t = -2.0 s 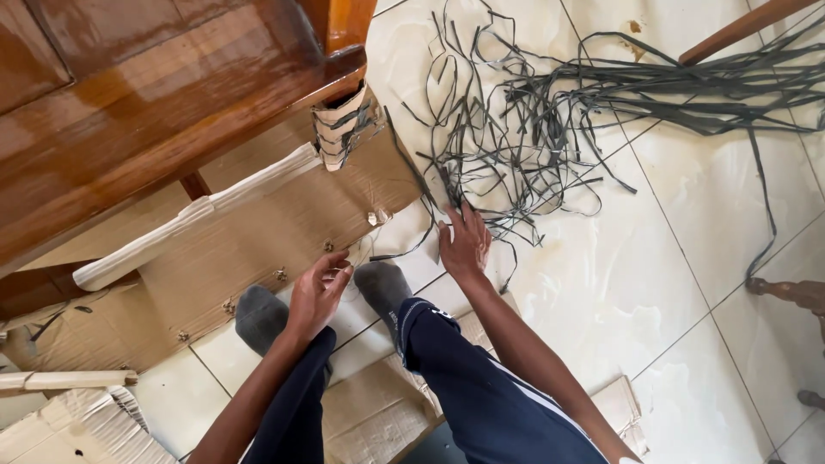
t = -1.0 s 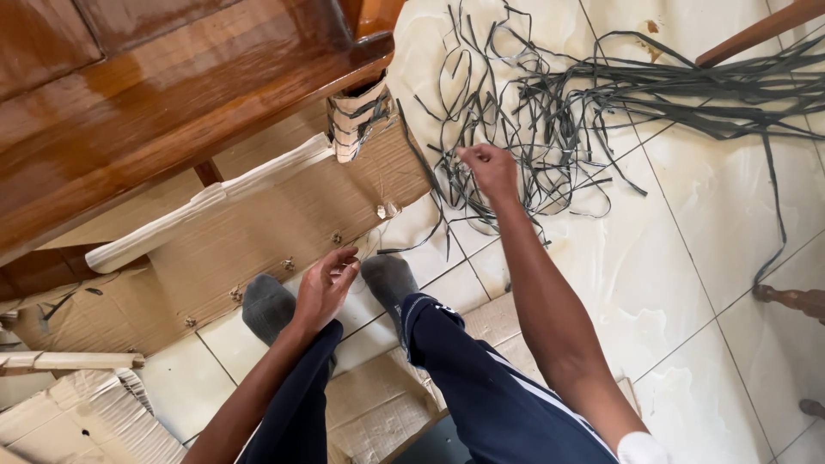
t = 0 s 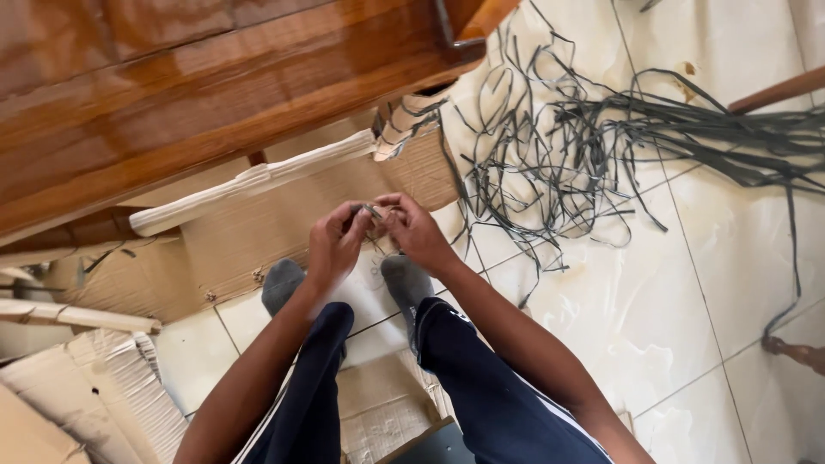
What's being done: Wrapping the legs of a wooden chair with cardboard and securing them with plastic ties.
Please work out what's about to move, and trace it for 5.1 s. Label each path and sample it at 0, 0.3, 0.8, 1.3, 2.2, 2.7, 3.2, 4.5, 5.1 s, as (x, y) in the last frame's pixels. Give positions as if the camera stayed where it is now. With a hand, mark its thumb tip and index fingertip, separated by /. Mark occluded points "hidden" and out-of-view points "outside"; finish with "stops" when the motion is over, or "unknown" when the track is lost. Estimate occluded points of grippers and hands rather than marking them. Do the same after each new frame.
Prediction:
dark plastic tie strip: (370, 211) (363, 200) (365, 173) (363, 174) (361, 135) (368, 136) (367, 146) (361, 153) (355, 155)
left hand: (367, 209)/(373, 208) (327, 168)/(326, 166) (349, 142)/(339, 144) (355, 134)/(335, 126) (360, 143)/(356, 135) (359, 152)/(358, 142) (356, 143)/(350, 140) (356, 136)/(348, 131) (360, 147)/(359, 139)
right hand: (382, 213)/(375, 208) (382, 208)/(386, 218) (370, 174)/(361, 172) (365, 167)/(362, 163) (366, 111)/(369, 133) (371, 115)/(371, 110) (393, 157)/(383, 164) (371, 176)/(376, 179) (360, 170)/(363, 164)

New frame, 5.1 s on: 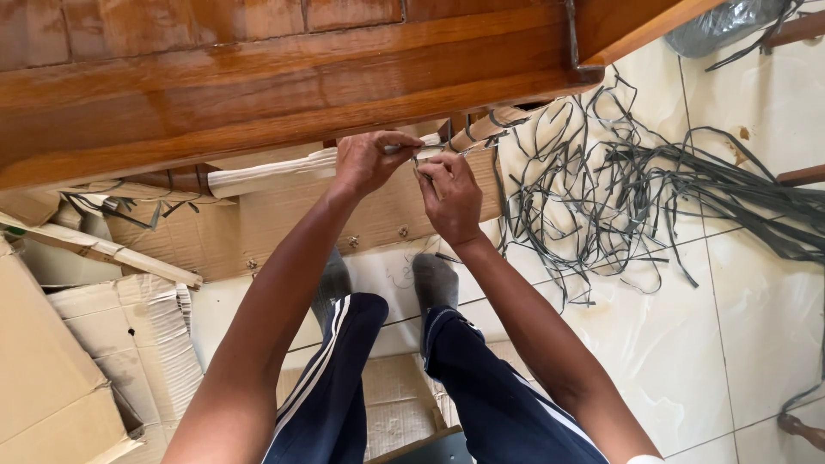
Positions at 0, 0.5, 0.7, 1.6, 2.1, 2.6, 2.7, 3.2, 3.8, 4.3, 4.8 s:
left hand: (418, 150)/(418, 143) (414, 158)/(413, 148) (413, 156)/(412, 147) (410, 152)/(410, 146) (407, 150)/(409, 145) (417, 152)/(414, 138) (419, 162)/(416, 138) (418, 152)/(418, 142) (413, 139)/(403, 135) (406, 131)/(400, 137) (402, 127)/(398, 132)
right hand: (417, 173)/(423, 168) (421, 159)/(425, 155) (422, 154)/(429, 151) (415, 156)/(415, 144) (414, 157)/(415, 148) (427, 154)/(418, 157) (430, 153)/(422, 155) (427, 152)/(422, 159) (423, 155)/(421, 154) (423, 162)/(424, 165) (424, 166)/(421, 170)

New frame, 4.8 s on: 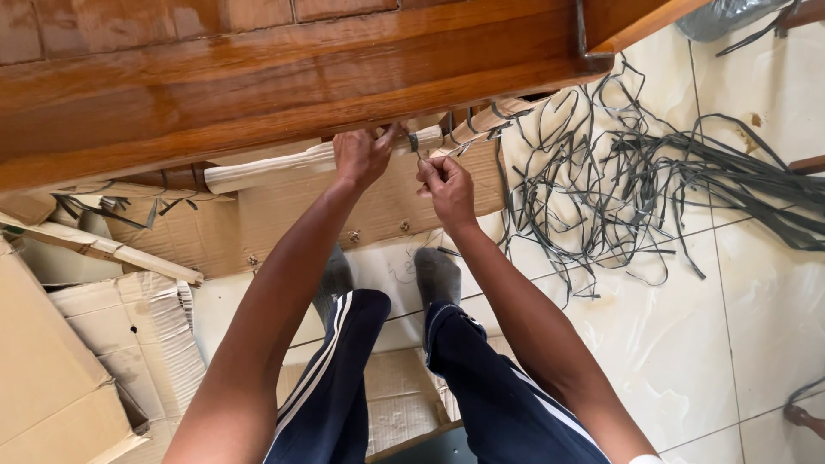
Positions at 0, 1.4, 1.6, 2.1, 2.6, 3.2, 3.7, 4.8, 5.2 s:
left hand: (401, 123)/(397, 128) (409, 142)/(409, 136) (409, 142)/(407, 137) (407, 144)/(407, 138) (407, 142)/(407, 137) (407, 140)/(404, 134) (405, 147)/(408, 139) stops
right hand: (423, 162)/(421, 166) (415, 145)/(415, 145) (416, 144)/(418, 145) (416, 142)/(417, 138) (412, 145)/(414, 139) (415, 148)/(411, 144) (415, 148)/(412, 143) (413, 172)/(414, 175) (415, 191)/(413, 192)

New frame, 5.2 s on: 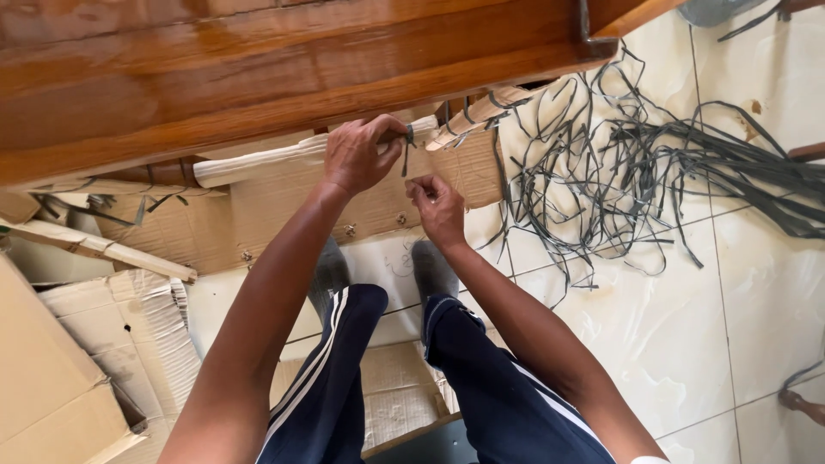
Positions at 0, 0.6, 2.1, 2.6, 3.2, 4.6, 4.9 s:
dark plastic tie strip: hidden hidden (421, 209) (409, 203) (386, 194) (361, 136) (367, 133)
left hand: (401, 140)/(401, 132) (421, 194)/(414, 150) (425, 240)/(424, 247) (398, 232)/(396, 224) (347, 132)/(340, 128) (353, 132)/(351, 126) (356, 139)/(356, 128)
right hand: (412, 185)/(410, 186) (485, 203)/(484, 203) (436, 237)/(427, 230) (416, 201)/(408, 209) (379, 177)/(369, 170) (365, 121)/(367, 128) (375, 120)/(370, 105)

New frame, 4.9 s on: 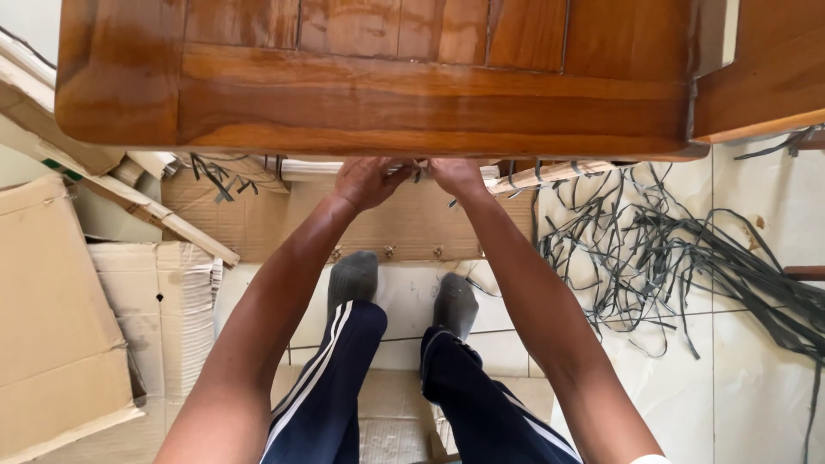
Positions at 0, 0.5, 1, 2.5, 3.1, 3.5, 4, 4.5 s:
dark plastic tie strip: (419, 170) (418, 179) (417, 180) (415, 195) (420, 185) stops
right hand: (426, 159)/(423, 145) (459, 159)/(442, 170) (413, 193)/(406, 185) (420, 209)/(416, 196) (424, 188)/(426, 181) (430, 177)/(439, 175) (423, 183)/(425, 178) (425, 184)/(420, 182)

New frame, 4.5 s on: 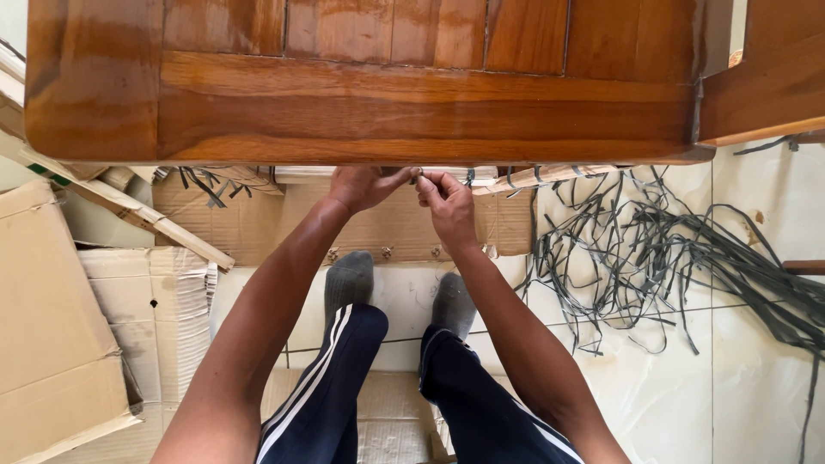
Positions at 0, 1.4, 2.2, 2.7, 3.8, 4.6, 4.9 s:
right hand: (422, 179)/(417, 177) (425, 199)/(422, 192) (429, 196)/(423, 188) (417, 184)/(411, 173) (415, 173)/(423, 174) (414, 180)/(413, 168) (413, 182)/(415, 171)

